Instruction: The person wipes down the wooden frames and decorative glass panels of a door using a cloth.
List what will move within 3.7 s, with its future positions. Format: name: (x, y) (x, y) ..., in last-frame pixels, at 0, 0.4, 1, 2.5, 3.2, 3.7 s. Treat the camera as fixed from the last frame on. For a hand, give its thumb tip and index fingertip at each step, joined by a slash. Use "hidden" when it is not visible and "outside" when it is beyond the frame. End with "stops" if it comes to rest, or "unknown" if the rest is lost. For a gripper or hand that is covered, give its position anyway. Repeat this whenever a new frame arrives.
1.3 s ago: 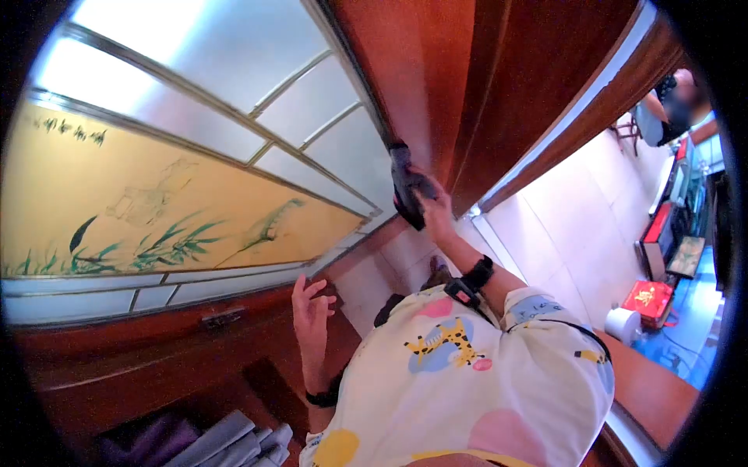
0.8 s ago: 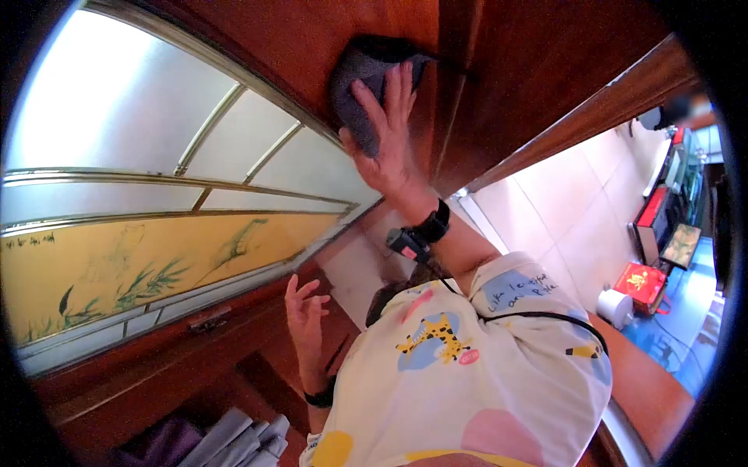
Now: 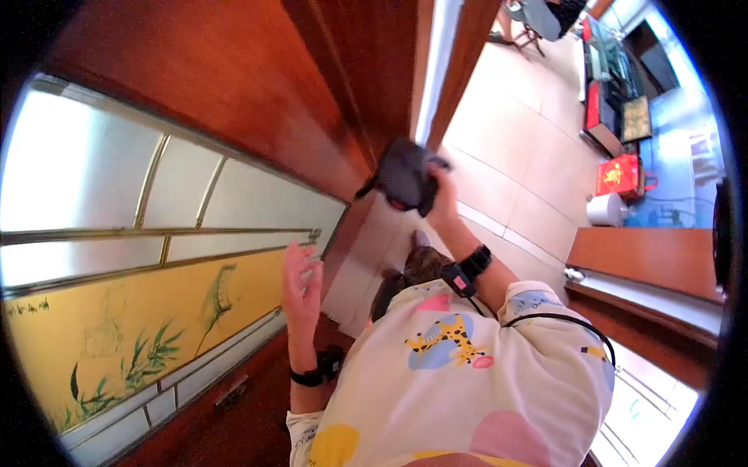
dark gray cloth: (406, 175) (490, 45) (479, 60) hidden outside (480, 43)
left hand: (317, 266)/(294, 239) (349, 186)/(307, 149) (436, 39)/(364, 1) (434, 59)/(357, 15) (426, 32)/(361, 23) (409, 48)/(344, 41)
right hand: (448, 154)/(433, 147) (481, 61)/(485, 41) (473, 63)/(474, 52) unknown

